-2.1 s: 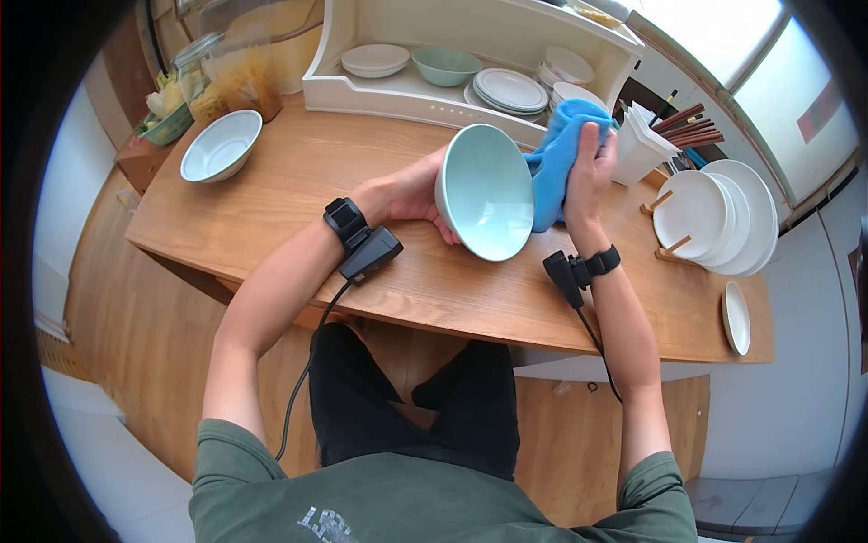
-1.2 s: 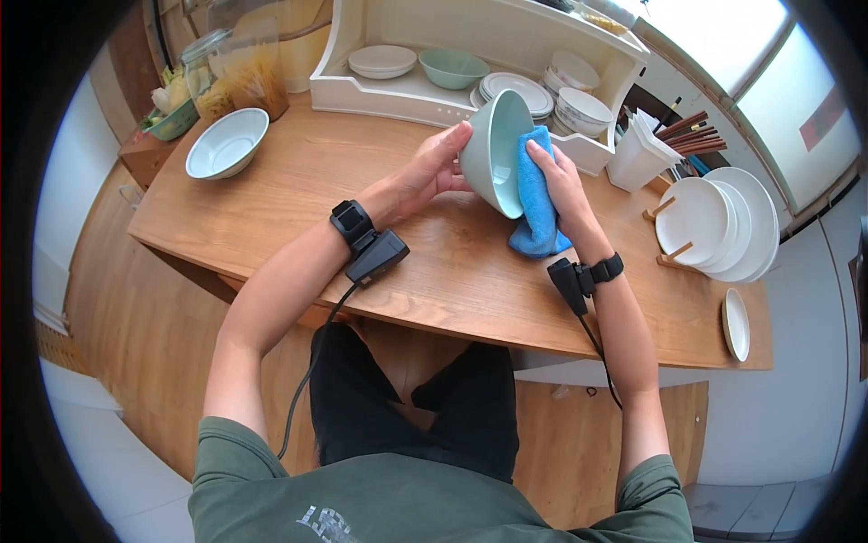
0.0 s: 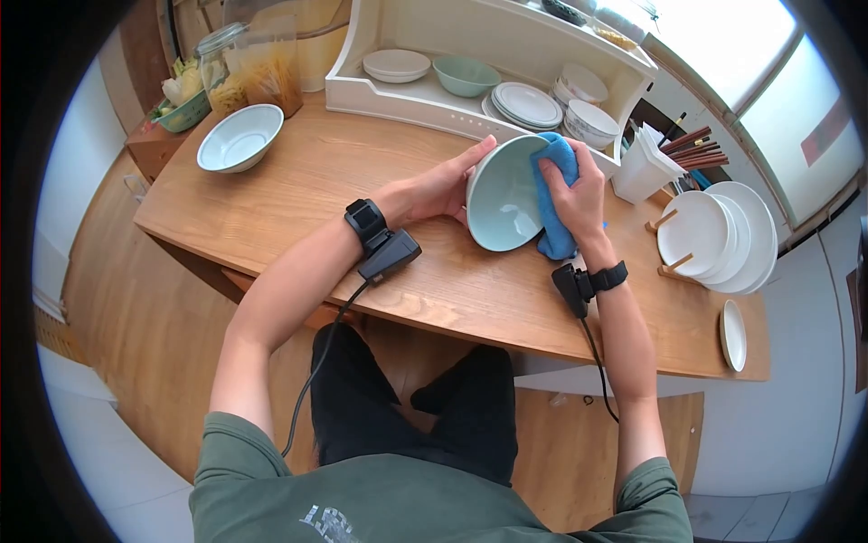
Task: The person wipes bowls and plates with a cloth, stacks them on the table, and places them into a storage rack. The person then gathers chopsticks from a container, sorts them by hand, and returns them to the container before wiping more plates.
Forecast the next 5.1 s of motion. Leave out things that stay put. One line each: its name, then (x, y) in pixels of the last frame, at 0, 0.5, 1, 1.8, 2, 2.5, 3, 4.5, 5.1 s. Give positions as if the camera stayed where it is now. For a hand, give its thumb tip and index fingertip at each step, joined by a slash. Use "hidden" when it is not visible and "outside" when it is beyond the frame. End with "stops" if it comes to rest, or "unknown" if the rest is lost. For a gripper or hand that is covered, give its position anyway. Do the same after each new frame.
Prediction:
light green bowl: (511, 193) (511, 155) (498, 140) (503, 152) (486, 130) (489, 148) (504, 162) (235, 129) (236, 132)
blue cloth: (556, 194) (543, 203) (549, 191) (547, 206) (546, 206) (549, 225) (563, 225) (546, 209) (547, 209)
left hand: (489, 133)/(515, 178) (479, 123)/(511, 139) (494, 143)/(491, 111) (483, 128)/(500, 132) (450, 101)/(491, 123) (451, 111)/(499, 152) (465, 121)/(477, 159) (203, 141)/(216, 143) (202, 146)/(200, 163)
right hand: (543, 160)/(552, 142) (537, 157)/(536, 156) (557, 148)/(553, 148) (518, 194)/(505, 171) (544, 170)/(541, 148) (537, 163)/(525, 159) (550, 167)/(544, 168) (555, 159)/(542, 171) (554, 158)/(542, 169)

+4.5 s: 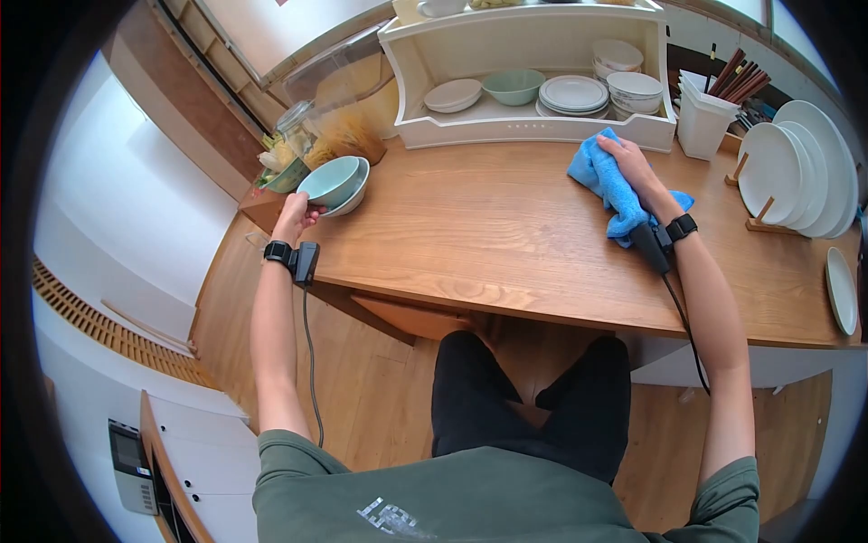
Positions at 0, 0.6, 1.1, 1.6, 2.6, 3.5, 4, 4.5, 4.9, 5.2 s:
light green bowl: (513, 86) (513, 86) (513, 86) (513, 86) (513, 86) (550, 117) (571, 148) (583, 143) (546, 122) (560, 129)
blue cloth: (609, 186) (610, 187) (610, 186) (610, 187) (632, 170) (623, 163) (615, 201) (617, 215) (589, 193) (581, 199)
left hand: (306, 196)/(318, 195) (307, 200)/(309, 212) (310, 205)/(317, 210) (310, 191)/(306, 211) (493, 84)/(498, 103) (525, 134)/(535, 137) (538, 164)/(546, 165) (552, 160)/(562, 159) (525, 143)/(525, 133) (533, 144)/(524, 120)
right hand: (599, 136)/(595, 151) (598, 135)/(594, 149) (599, 137)/(594, 152) (599, 136)/(595, 150) (595, 149)/(597, 146) (636, 119)/(614, 124) (630, 116)/(592, 117) (614, 132)/(582, 134) (608, 129)/(578, 129) (598, 133)/(590, 125)

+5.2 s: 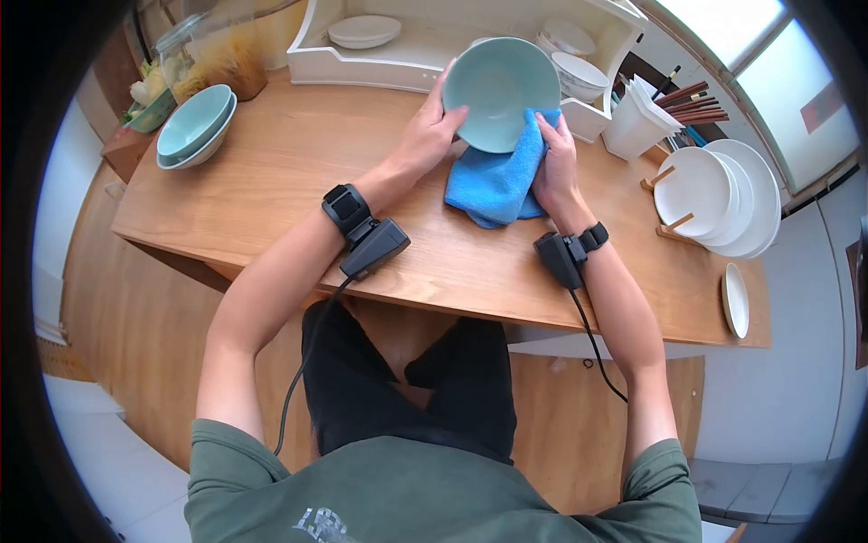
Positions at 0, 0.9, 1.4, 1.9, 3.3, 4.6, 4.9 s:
light green bowl: (500, 94) (496, 97) (484, 105) (483, 103) (499, 177) (504, 113) (499, 116)
blue cloth: (500, 175) (507, 184) (603, 127) (608, 132) (546, 172) (509, 199) (512, 198)
left hand: (467, 103)/(459, 72) (474, 97)/(463, 60) (442, 73)/(458, 82) (437, 70)/(455, 81) (478, 118)/(489, 139) (480, 133)/(474, 81) (476, 124)/(471, 80)
right hand: (544, 110)/(533, 98) (547, 105)/(541, 98) (668, 120)/(665, 101) (675, 107)/(664, 83) (530, 145)/(505, 124) (519, 123)/(528, 103) (524, 119)/(529, 99)

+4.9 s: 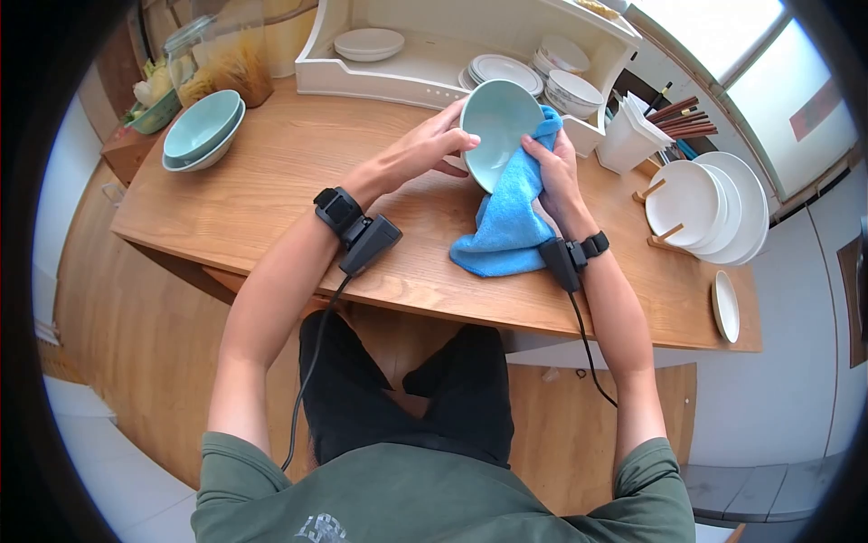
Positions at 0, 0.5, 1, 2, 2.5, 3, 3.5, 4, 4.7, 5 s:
light green bowl: (500, 132) (496, 110) (487, 163) (478, 114) (494, 120) (481, 110) (459, 86) (478, 122) (479, 110) (463, 108)
blue cloth: (511, 210) (478, 211) (522, 235) (461, 220) (494, 234) (474, 225) (536, 156) (507, 129) (490, 181) (478, 179)
left hand: (482, 139)/(475, 96) (479, 117)/(467, 81) (464, 117)/(482, 153) (454, 94)/(465, 98) (500, 158)/(484, 92) (496, 150)/(469, 83) (390, 65)/(457, 71) (433, 80)/(488, 108) (493, 138)/(455, 75) (470, 112)/(450, 84)
right hand: (524, 135)/(529, 115) (523, 129)/(522, 115) (516, 160)/(512, 123) (500, 150)/(495, 133) (511, 143)/(501, 142) (506, 140)/(493, 135) (606, 118)/(600, 111) (521, 136)/(513, 118) (547, 125)/(505, 115) (503, 154)/(480, 138)

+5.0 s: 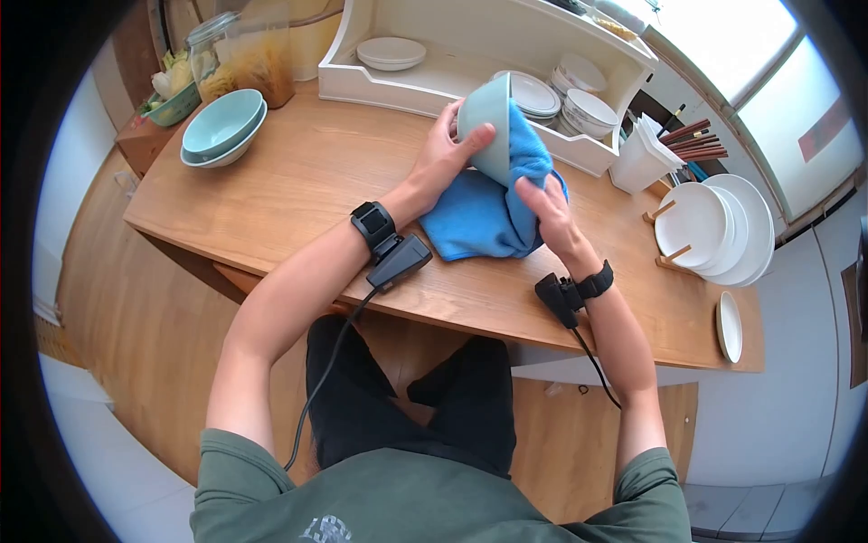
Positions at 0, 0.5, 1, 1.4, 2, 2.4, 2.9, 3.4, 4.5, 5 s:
light green bowl: (487, 126) (483, 121) (511, 158) (517, 178) (479, 109) (513, 131) (513, 177) (504, 125) (518, 138) (464, 95)
blue cloth: (499, 197) (510, 176) (570, 143) (533, 139) (481, 204) (502, 203) (539, 145) (504, 203) (527, 210) (504, 216)
left hand: (495, 132)/(474, 101) (431, 88)/(488, 107) (458, 97)/(513, 132) (484, 115)/(523, 152) (466, 105)/(476, 91) (514, 173)/(502, 103) (494, 121)/(509, 149) (475, 106)/(496, 114) (494, 127)/(497, 114) (444, 100)/(436, 88)
right hand: (524, 174)/(503, 156) (525, 164)/(524, 149) (608, 135)/(573, 123) (552, 144)/(535, 155) (530, 147)/(501, 153) (558, 141)/(539, 144) (552, 155)/(554, 154) (539, 150)/(532, 150) (565, 152)/(560, 147) (543, 154)/(535, 156)

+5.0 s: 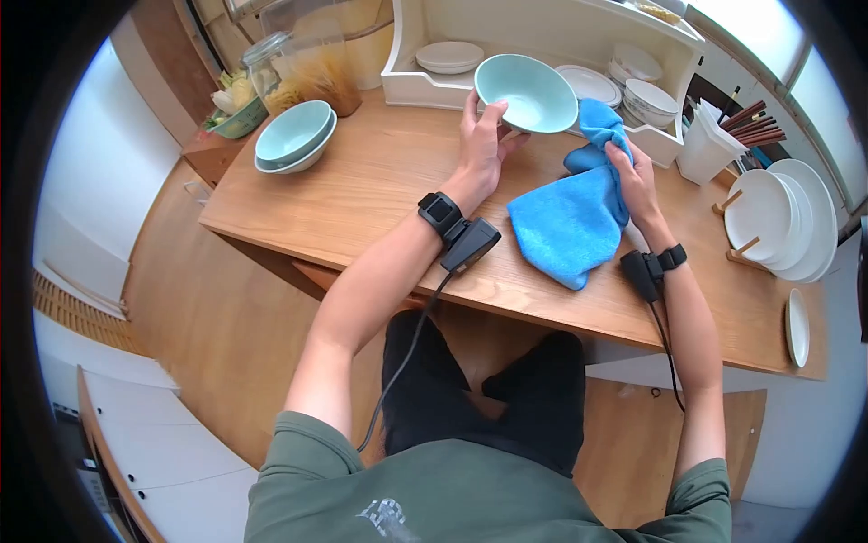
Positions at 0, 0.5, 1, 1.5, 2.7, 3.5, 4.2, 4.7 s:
light green bowl: (525, 94) (492, 91) (302, 86) (284, 119) (303, 128) stops
left hand: (505, 100)/(497, 88) (464, 99)/(461, 95) (274, 101)/(276, 95) (254, 124)/(257, 119) (251, 139)/(257, 151) (336, 73)/(336, 79) (574, 77)/(554, 92) (576, 86)/(551, 91)

